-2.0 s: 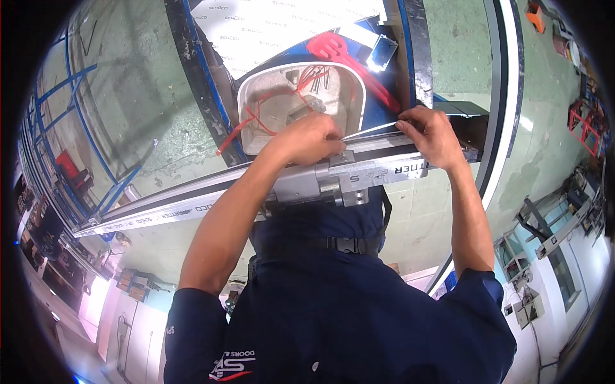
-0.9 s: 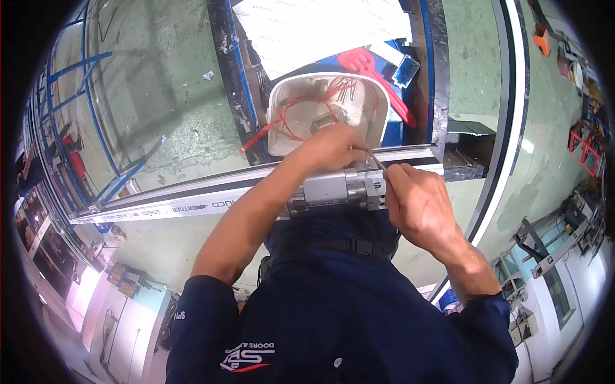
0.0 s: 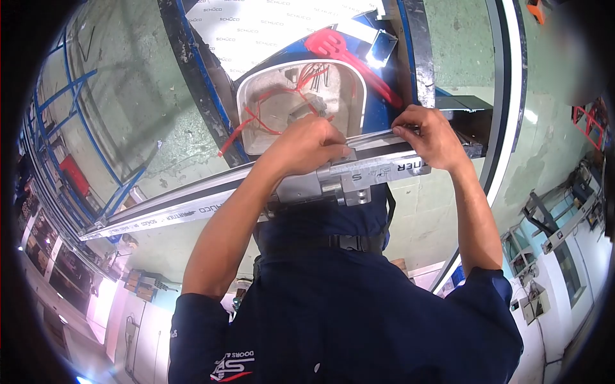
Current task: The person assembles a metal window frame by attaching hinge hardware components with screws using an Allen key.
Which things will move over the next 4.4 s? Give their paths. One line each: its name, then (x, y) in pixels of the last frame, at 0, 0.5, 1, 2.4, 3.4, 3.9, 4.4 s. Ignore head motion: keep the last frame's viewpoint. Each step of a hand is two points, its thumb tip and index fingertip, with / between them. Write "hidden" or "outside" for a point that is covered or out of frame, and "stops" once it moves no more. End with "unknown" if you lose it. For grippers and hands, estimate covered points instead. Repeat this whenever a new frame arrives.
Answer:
silver Allen key: (369, 135) (339, 159) (369, 135) (367, 137) (368, 146) (367, 153) (319, 122)
left hand: (345, 153)/(340, 149) (339, 154)/(343, 149) (341, 150)/(335, 149) (346, 152)/(339, 150) (344, 155)/(339, 148) (342, 153)/(341, 145) (296, 132)/(294, 128)
right hand: (398, 130)/(398, 127) (329, 201)/(341, 193) (402, 128)/(401, 127) (393, 137)/(396, 134) (394, 149)/(401, 147) (389, 166)/(395, 164) (354, 127)/(352, 119)

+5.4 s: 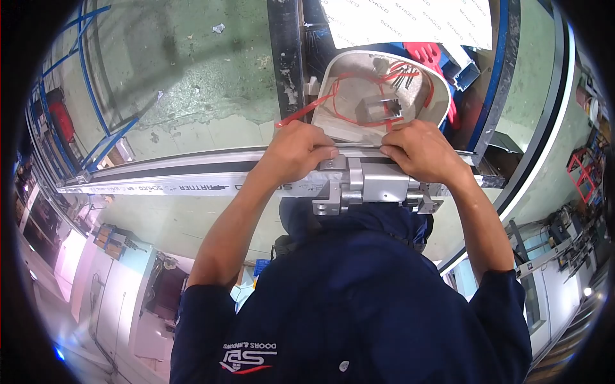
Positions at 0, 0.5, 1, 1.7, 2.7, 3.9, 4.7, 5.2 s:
silver Allen key: (357, 145) (357, 142) (351, 142) (359, 147) (362, 159) (339, 174) (272, 165) (238, 161)
left hand: (334, 153)/(330, 152) (337, 152)/(331, 150) (335, 160)/(327, 159) (332, 160)/(329, 156) (334, 159)/(331, 157) (330, 160)/(332, 156) (313, 171)/(322, 150) (223, 141)/(239, 140)
right hand: (387, 150)/(390, 149) (383, 145)/(390, 141) (373, 137)/(374, 131) (397, 160)/(396, 152) (392, 172)/(409, 169) (344, 222)/(343, 211) (279, 210)/(284, 195) (253, 172)/(269, 158)

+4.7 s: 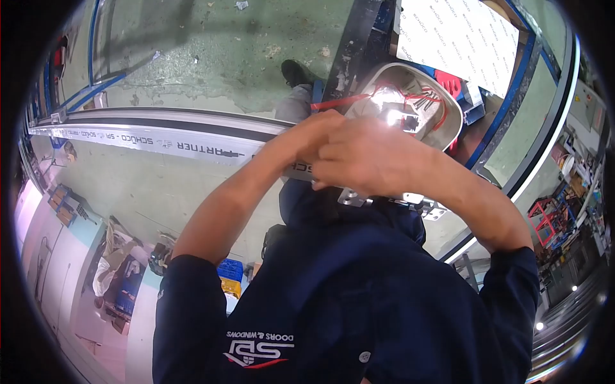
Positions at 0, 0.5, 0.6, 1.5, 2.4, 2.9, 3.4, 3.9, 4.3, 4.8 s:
silver Allen key: (311, 141) (270, 128) (285, 133) (326, 130) (324, 129) (325, 113) (358, 153) (373, 171) (360, 167) (334, 145)
left hand: (341, 160)/(353, 142) (272, 98)/(282, 105) (286, 122)/(288, 123) (292, 120)/(291, 118) (294, 118)/(289, 120) (298, 105)/(290, 108) (359, 164)/(359, 158) (381, 200)/(384, 196) (359, 193)/(363, 188) (315, 149)/(308, 150)
right hand: (322, 187)/(332, 172) (286, 144)/(303, 135) (294, 144)/(312, 136) (353, 148)/(365, 144) (359, 146)/(368, 147) (363, 136)/(370, 132) (368, 147)/(368, 142) (376, 148)/(368, 144) (367, 149)/(360, 143) (362, 148)/(362, 146)

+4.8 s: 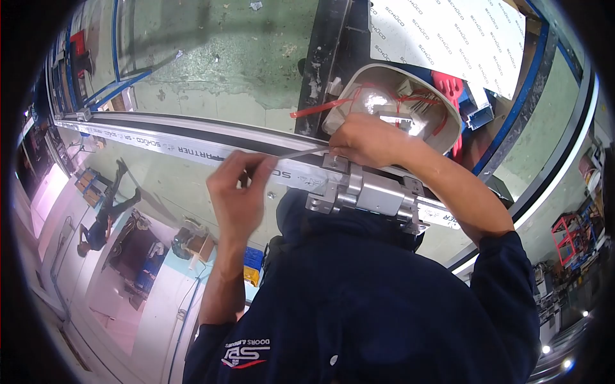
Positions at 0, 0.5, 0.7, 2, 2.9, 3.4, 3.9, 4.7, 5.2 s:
silver Allen key: (301, 154) (297, 154) (296, 143) (319, 153) (338, 181) (344, 186) (311, 162) (300, 158) (293, 149)
left hand: (273, 159)/(267, 160) (267, 165)/(263, 162) (260, 144)/(257, 141) (308, 165)/(298, 158) (340, 220)/(338, 216) (350, 224)/(351, 222) (289, 178)/(281, 177) (274, 168)/(276, 164) (266, 153)/(265, 150)
right hand: (337, 155)/(339, 152) (332, 153)/(340, 150) (331, 152)/(343, 151) (341, 147)/(343, 142) (340, 155)/(339, 153) (340, 156)/(339, 152) (336, 154)/(339, 152) (324, 155)/(339, 156) (320, 148)/(333, 152)

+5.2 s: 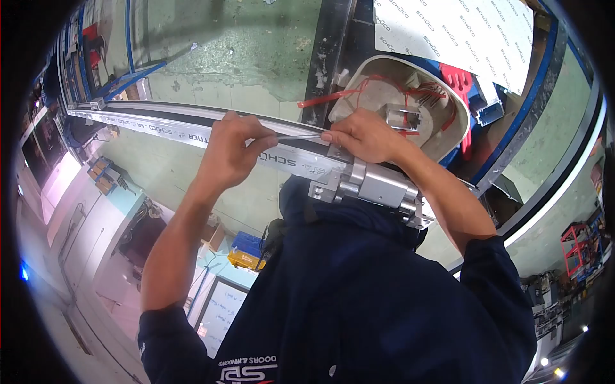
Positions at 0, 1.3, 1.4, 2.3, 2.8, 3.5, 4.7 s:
silver Allen key: (298, 137) (324, 160) (329, 166) (311, 164) (316, 168) (305, 129) (301, 122)
left hand: (271, 140)/(270, 138) (308, 188)/(311, 171) (317, 200)/(321, 184) (289, 189)/(289, 177) (298, 198)/(299, 189) (273, 119)/(272, 115) (266, 112)/(261, 113)
right hand: (324, 137)/(339, 142) (344, 151)/(341, 148) (345, 150)/(341, 146) (336, 152)/(344, 147) (338, 154)/(337, 152) (333, 149)/(348, 149) (342, 141)/(350, 137)

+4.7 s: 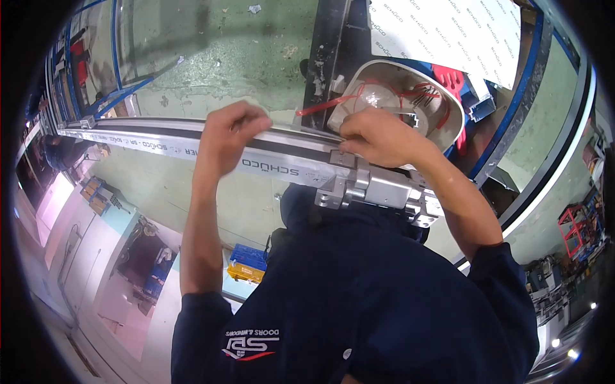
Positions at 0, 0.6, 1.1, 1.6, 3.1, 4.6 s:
silver Allen key: (303, 131) (328, 175) (329, 169) (304, 162) (300, 137) (480, 134)
left hand: (267, 123)/(262, 123) (321, 207)/(311, 200) (319, 188)/(312, 185) (274, 178)/(270, 179) (269, 138)/(268, 137) (437, 191)/(440, 169)
right hand: (344, 147)/(352, 143) (343, 158)/(342, 154) (343, 158)/(345, 156) (341, 156)/(346, 151) (325, 146)/(342, 152) (493, 135)/(485, 130)

